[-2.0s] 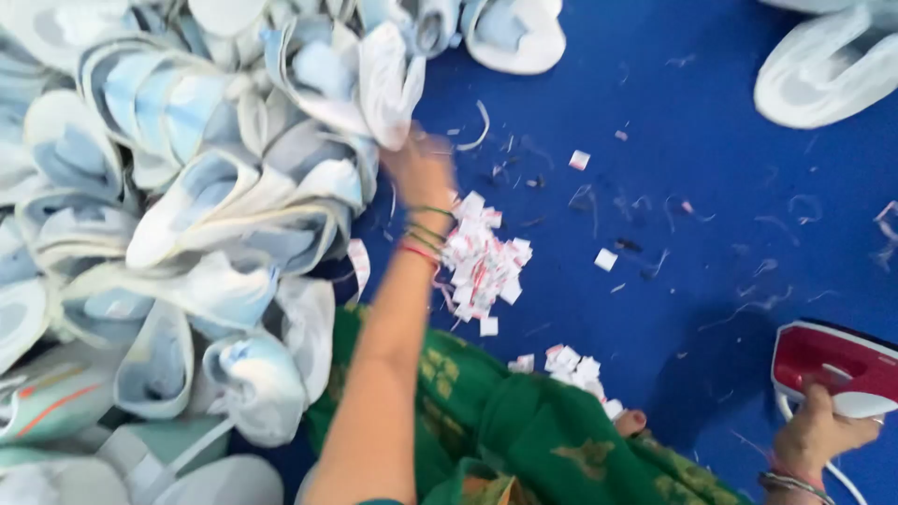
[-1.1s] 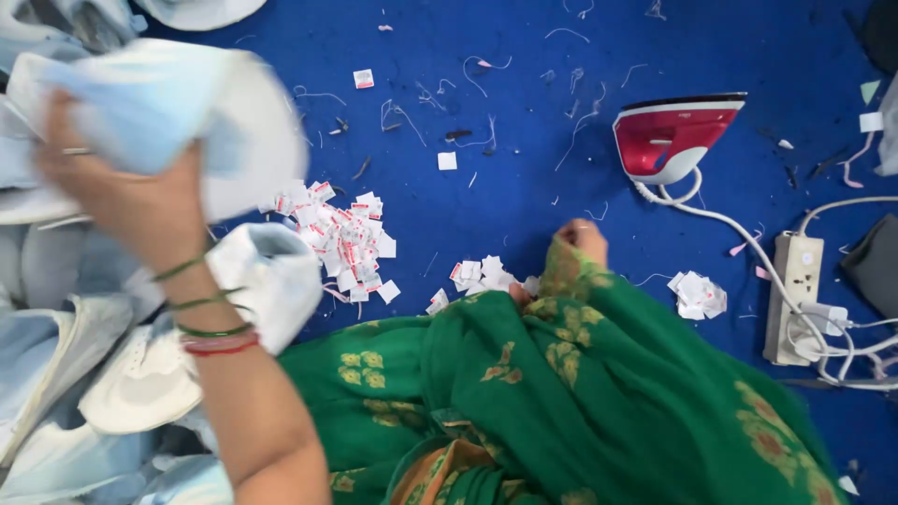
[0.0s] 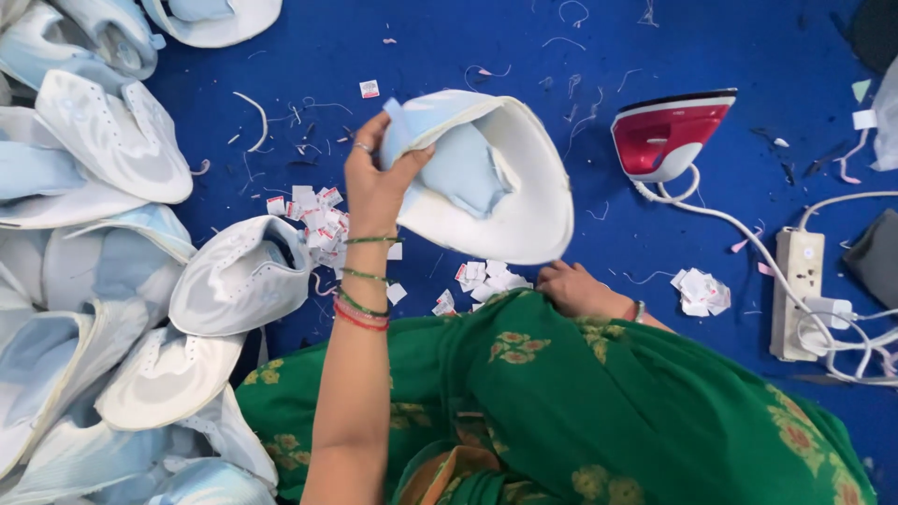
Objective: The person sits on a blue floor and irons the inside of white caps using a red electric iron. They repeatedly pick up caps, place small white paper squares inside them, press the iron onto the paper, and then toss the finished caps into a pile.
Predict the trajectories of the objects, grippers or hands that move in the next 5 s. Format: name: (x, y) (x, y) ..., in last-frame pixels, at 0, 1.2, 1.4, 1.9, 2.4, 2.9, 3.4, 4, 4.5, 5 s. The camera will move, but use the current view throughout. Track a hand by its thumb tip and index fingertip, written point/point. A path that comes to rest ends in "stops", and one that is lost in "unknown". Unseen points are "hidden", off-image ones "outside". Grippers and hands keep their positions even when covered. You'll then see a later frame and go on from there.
red electric iron: (668, 133) (668, 133) (668, 133) (668, 133) (668, 133) (668, 133) (631, 134) (596, 179) (593, 208) (578, 190)
white and blue fabric cap: (484, 175) (545, 247) (546, 244) (527, 255) (525, 267) (524, 263) (533, 262) stops
small white paper label: hidden hidden hidden (419, 182) (539, 192) (535, 195) (537, 192) hidden hidden hidden
left hand: (430, 152)/(393, 113) (446, 185)/(450, 174) (322, 208)/(319, 187) (415, 178)/(416, 173) (529, 187)/(531, 181) (516, 225)/(529, 198) (519, 223)/(530, 196) (532, 227)/(530, 213) (573, 277)/(558, 243) (572, 280)/(561, 243)
right hand: (555, 305)/(540, 296) (552, 287)/(531, 254) (539, 258)/(520, 244) (534, 237)/(525, 244) (537, 237)/(544, 193) (555, 222)/(563, 195) (619, 154)/(642, 148) (557, 181)/(594, 159) (563, 227)/(578, 196) (546, 194)/(573, 169)

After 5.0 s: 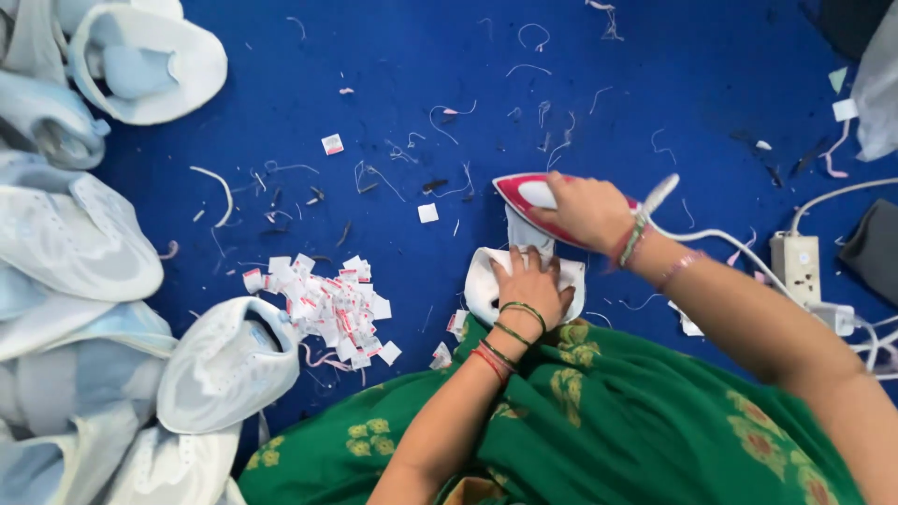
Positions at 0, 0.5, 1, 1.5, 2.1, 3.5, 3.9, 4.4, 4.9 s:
red electric iron: (558, 208) (600, 155) (640, 186) stops
white and blue fabric cap: (526, 275) outside hidden hidden hidden hidden hidden hidden hidden
white and blue fabric cap: (227, 365) (227, 365) (227, 381) (415, 254) (536, 230) (530, 277) (536, 278) (537, 281) (544, 277)
small white paper label: hidden hidden hidden hidden hidden (456, 291) (537, 205) stops
left hand: (569, 292)/(552, 256) (518, 31)/outside (306, 326)/(255, 307) (313, 236)/(322, 186) (470, 240)/(445, 206) (451, 286)/(452, 285) (533, 205)/(536, 205) (521, 221)/(528, 203) (518, 251)/(528, 214)
right hand: (529, 213)/(552, 184) (598, 156)/(619, 142) (641, 210)/(644, 187) (564, 260)/(533, 239) (593, 218)/(555, 204) (536, 289)/(528, 270) (538, 267)/(545, 235) (530, 258)/(535, 212) (617, 250)/(638, 244)

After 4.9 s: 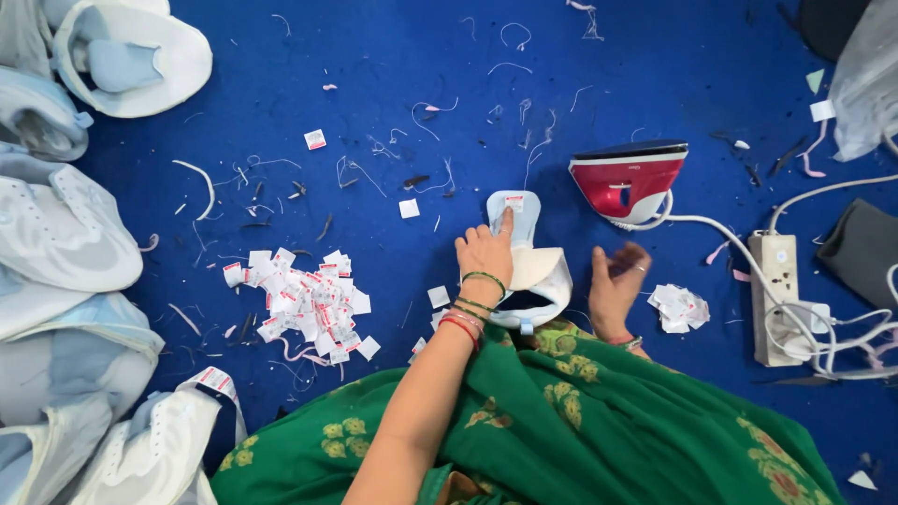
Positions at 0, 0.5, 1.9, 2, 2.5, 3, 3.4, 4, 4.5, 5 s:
red electric iron: (627, 182) (552, 180) (533, 209) (527, 207) (543, 172) (532, 219) (549, 163) (652, 198) (636, 206) (636, 206)
white and blue fabric cap: (522, 274) (523, 272) (517, 280) (513, 278) (517, 274) (522, 280) (516, 241) hidden hidden hidden
white and blue fabric cap: (152, 449) (152, 449) (152, 449) (152, 449) (152, 449) (152, 449) (152, 449) (141, 468) (182, 314) (508, 225)
left hand: (496, 246)/(507, 209) (499, 241)/(507, 211) (540, 295)/(537, 273) (537, 293)/(533, 271) (541, 285)/(527, 267) (543, 286)/(525, 260) (523, 187)/(497, 171) (263, 390)/(198, 354) (165, 312)/(98, 292) (429, 222)/(414, 201)
right hand: (595, 246)/(616, 241) (542, 176)/(572, 160) (508, 209)/(529, 184) (509, 210)/(531, 187) (505, 193)/(525, 157) (510, 214)/(529, 188) (540, 162)/(569, 145) (637, 206)/(659, 182) (616, 232)/(642, 220) (547, 233)/(530, 212)

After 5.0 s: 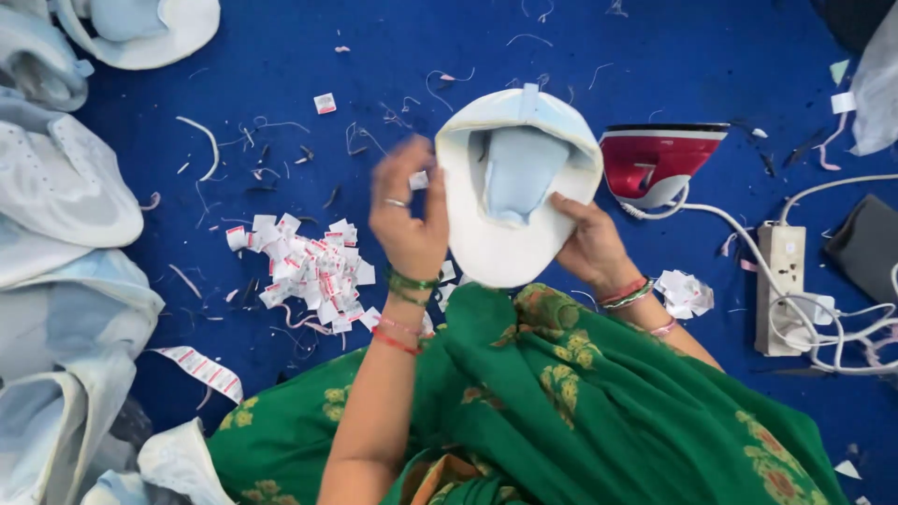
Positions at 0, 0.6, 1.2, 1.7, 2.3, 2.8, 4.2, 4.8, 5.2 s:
red electric iron: (657, 163) (657, 163) (657, 163) (657, 163) (657, 163) (657, 163) (558, 194) (560, 168) (535, 184)
white and blue fabric cap: (519, 182) (523, 223) (514, 230) (511, 254) (519, 252) (519, 256) (515, 257) stops
small white paper label: hidden hidden (447, 256) (499, 196) (521, 192) (521, 191) hidden (521, 191) hidden
left hand: (439, 171)/(424, 148) (507, 199)/(494, 191) (444, 255)/(443, 252) (494, 196)/(494, 190) (515, 195)/(511, 196) (501, 234)/(510, 201) (553, 276)/(537, 235) stops
right hand: (557, 196)/(540, 174) (527, 270)/(512, 238) (526, 244)/(496, 219) (511, 251)/(509, 230) (516, 247)/(530, 192) (517, 245)/(525, 193) (519, 209)/(535, 168) (521, 177)/(545, 144) (507, 183)/(533, 149)

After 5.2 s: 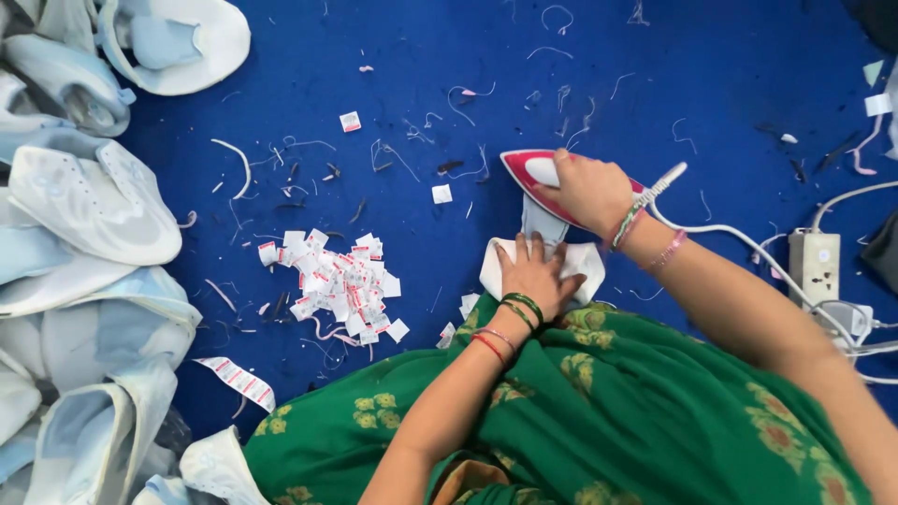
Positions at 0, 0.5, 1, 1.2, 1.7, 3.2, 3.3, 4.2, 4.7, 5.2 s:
red electric iron: (564, 187) (626, 109) (645, 175) (648, 175) (663, 166) stops
white and blue fabric cap: (119, 323) (119, 323) (113, 334) (172, 266) (480, 174) (518, 237) (517, 240) (537, 283) (542, 286) (549, 276)
white fabric strip: hidden hidden hidden hidden (560, 201) (197, 281) stops
left hand: (581, 277)/(562, 242) outside (180, 279)/(168, 268) (189, 242)/(176, 232) (501, 196)/(493, 154) (362, 246)/(353, 230) (364, 247)/(353, 230) (548, 197)/(547, 191) (538, 226)/(547, 200) (529, 237)/(544, 207)
right hand: (536, 188)/(562, 155) (625, 119)/(654, 98) (642, 195)/(668, 171) (637, 209)/(679, 172) (538, 185)/(529, 166) (514, 243)/(481, 246) (516, 238)/(481, 234) (556, 251)/(555, 239) (550, 250)/(553, 212) (629, 210)/(684, 197)

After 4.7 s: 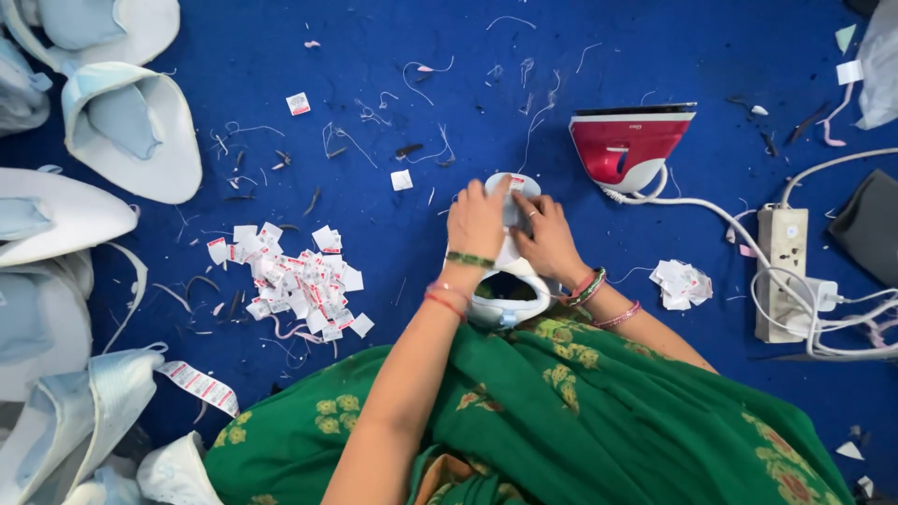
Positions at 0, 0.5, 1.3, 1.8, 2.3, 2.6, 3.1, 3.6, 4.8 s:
red electric iron: (627, 146) (627, 146) (545, 161) (526, 194) (520, 148) (511, 183) (620, 107) (638, 184) (610, 179)
white and blue fabric cap: (133, 130) (133, 130) (133, 130) (133, 130) (133, 130) (133, 130) (133, 130) (59, 120) (512, 231)
left hand: (499, 208)/(507, 180) (492, 219)/(506, 186) (552, 263)/(533, 238) (552, 266)/(534, 237) (552, 273)/(532, 236) (547, 266)/(530, 249) (324, 34)/outside (105, 177)/(84, 151) (506, 207)/(502, 208)
right hand: (513, 232)/(515, 192) (592, 188)/(649, 172) (512, 169)/(539, 138) (508, 189)/(530, 158) (496, 155)/(524, 128) (494, 179)/(520, 147) (609, 141)/(632, 115) (597, 223)/(618, 199) (527, 280)/(510, 253)

